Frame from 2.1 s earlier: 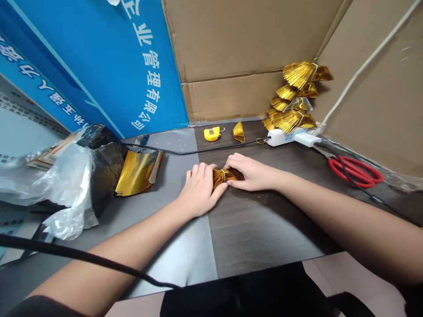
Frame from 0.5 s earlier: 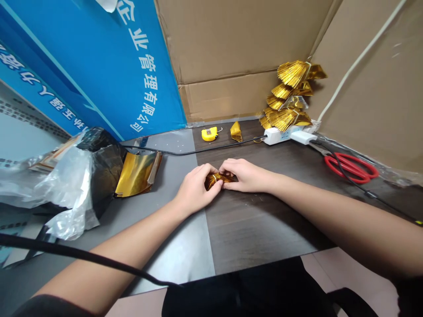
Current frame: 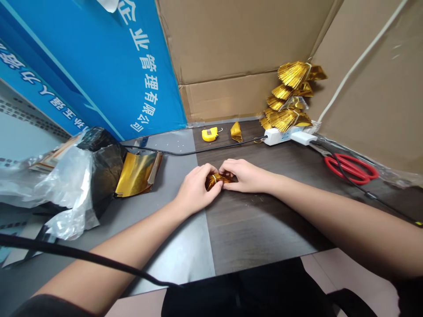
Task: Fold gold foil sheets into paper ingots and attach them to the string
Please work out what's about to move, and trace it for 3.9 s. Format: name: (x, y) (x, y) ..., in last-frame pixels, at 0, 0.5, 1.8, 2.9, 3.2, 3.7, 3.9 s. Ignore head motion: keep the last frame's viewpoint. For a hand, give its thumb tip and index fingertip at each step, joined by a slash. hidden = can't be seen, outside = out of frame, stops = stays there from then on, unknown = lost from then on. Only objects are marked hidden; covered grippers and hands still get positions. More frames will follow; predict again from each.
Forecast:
tied pleated gold foil ingot: (218, 179) (219, 178) (218, 180) (232, 161) (241, 160) (249, 154) (251, 153)
gold foil sheet with white back: (136, 174) (136, 174) (136, 174) (136, 174) (136, 174) (137, 164) (138, 164)
left hand: (219, 183)/(216, 177) (220, 186)/(217, 170) (218, 192)/(209, 165) (221, 188)/(210, 162) (186, 168)/(180, 155) (141, 179)/(135, 171) (151, 181)/(141, 178)
right hand: (222, 184)/(222, 179) (222, 186)/(220, 177) (220, 193)/(210, 167) (240, 165)/(238, 160) (240, 154)/(237, 136) (235, 159)/(226, 163) (221, 182)/(211, 179)

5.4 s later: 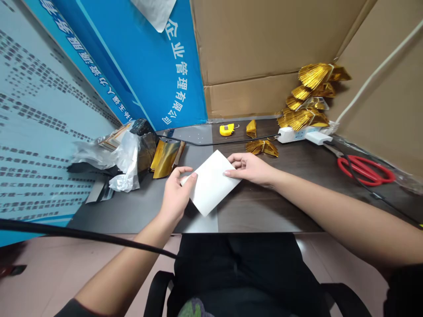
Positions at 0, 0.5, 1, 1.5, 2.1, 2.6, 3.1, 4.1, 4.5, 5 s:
gold foil sheet with white back: (211, 182) (225, 193) (223, 186) stops
left hand: (197, 172)/(192, 171) (203, 201)/(213, 199) (212, 188)/(207, 197) (208, 186)/(199, 194) (207, 189)/(209, 185) (208, 197)/(213, 187) stops
right hand: (224, 175)/(224, 168) (228, 181)/(222, 172) (225, 181)/(228, 185) (224, 182)/(229, 184) (223, 181)/(223, 184) stops

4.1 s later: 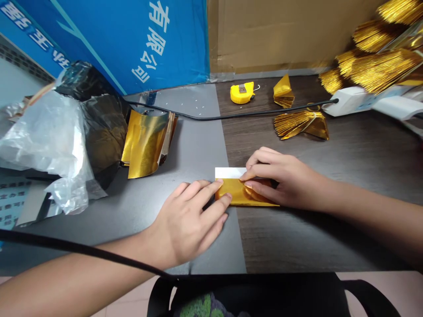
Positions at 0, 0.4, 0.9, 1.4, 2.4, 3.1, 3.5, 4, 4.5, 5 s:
gold foil sheet with white back: (242, 188) (242, 188) (242, 187) (242, 187) (242, 188) (242, 188) (243, 188) (248, 188) (246, 209) (252, 243)
left hand: (222, 214)/(229, 198) (222, 214)/(229, 199) (221, 213)/(228, 199) (221, 213)/(228, 198) (222, 212)/(228, 197) (223, 214)/(227, 197) (223, 215)/(227, 196) (230, 229)/(237, 197) (224, 272)/(232, 231) (226, 275)/(228, 268)
right hand: (248, 182)/(243, 185) (248, 182)/(244, 185) (247, 181)/(244, 184) (248, 181)/(245, 184) (251, 188)/(245, 190) (235, 242)/(247, 197) (262, 243)/(274, 190) (230, 239)/(236, 191) (235, 284)/(237, 217) (281, 285)/(255, 268)

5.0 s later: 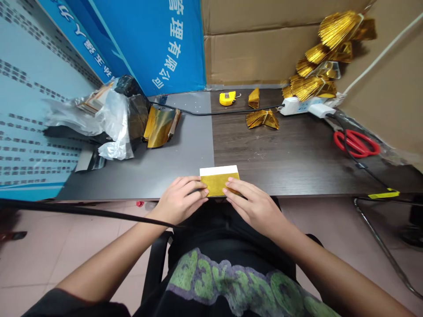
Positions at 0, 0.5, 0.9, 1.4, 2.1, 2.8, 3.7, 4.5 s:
gold foil sheet with white back: (219, 180) (220, 181) (221, 168) (220, 170) (220, 173) (219, 171) (225, 172) (227, 174)
left hand: (203, 197)/(205, 195) (208, 183)/(210, 167) (208, 175)/(208, 174) (202, 177)/(210, 178) (200, 185)/(210, 180) (193, 187)/(206, 181) (199, 200)/(202, 183) (212, 198)/(211, 178)
right hand: (232, 199)/(219, 193) (228, 188)/(222, 178) (227, 176)/(227, 167) (237, 177)/(229, 179) (246, 181)/(228, 180) (212, 200)/(211, 176) (228, 199)/(220, 177) (226, 200)/(217, 187)

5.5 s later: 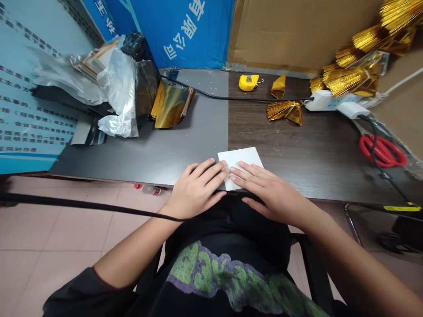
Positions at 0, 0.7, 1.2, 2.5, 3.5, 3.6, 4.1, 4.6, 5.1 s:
gold foil sheet with white back: (240, 167) (240, 168) (242, 168) (242, 171) (243, 178) (247, 179) (264, 112) (249, 125) (252, 127)
left hand: (224, 191)/(227, 171) (221, 188)/(228, 178) (219, 189)/(229, 174) (243, 168)/(236, 158) (240, 197)/(250, 196) (242, 194)/(253, 196) (265, 102)/(252, 103) (248, 118)/(243, 122) (251, 123)/(247, 125)
right hand: (245, 196)/(230, 178) (245, 191)/(247, 159) (247, 194)/(235, 181) (248, 176)/(239, 159) (259, 197)/(248, 193) (261, 195)/(253, 195) (264, 102)/(265, 110) (250, 121)/(251, 121) (254, 122)/(256, 121)

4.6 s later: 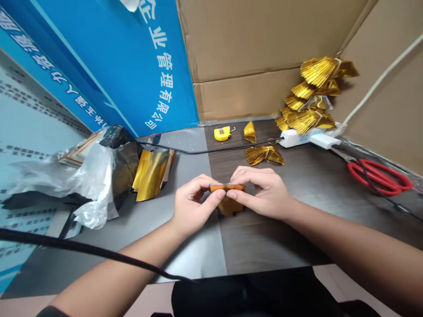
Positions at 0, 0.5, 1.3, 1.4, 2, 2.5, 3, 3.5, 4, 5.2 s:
gold foil sheet with white back: (228, 198) (230, 203) (230, 204) (230, 204) (230, 206) (230, 213) (229, 214) (231, 212) (231, 213) (228, 209)
left hand: (225, 192)/(222, 193) (229, 198)/(225, 199) (229, 200)/(225, 200) (229, 200)/(226, 200) (228, 200)/(225, 200) (224, 193)/(220, 205) (222, 194)/(222, 202) (224, 201)/(228, 200) (225, 201)/(228, 201) (234, 191)/(219, 205)
right hand: (227, 193)/(229, 192) (232, 197)/(233, 197) (232, 199)/(232, 199) (232, 199)/(232, 199) (231, 199)/(233, 198) (229, 195)/(238, 199) (230, 198)/(235, 202) (233, 202)/(234, 204) (233, 203)/(236, 204) (225, 182)/(236, 186)

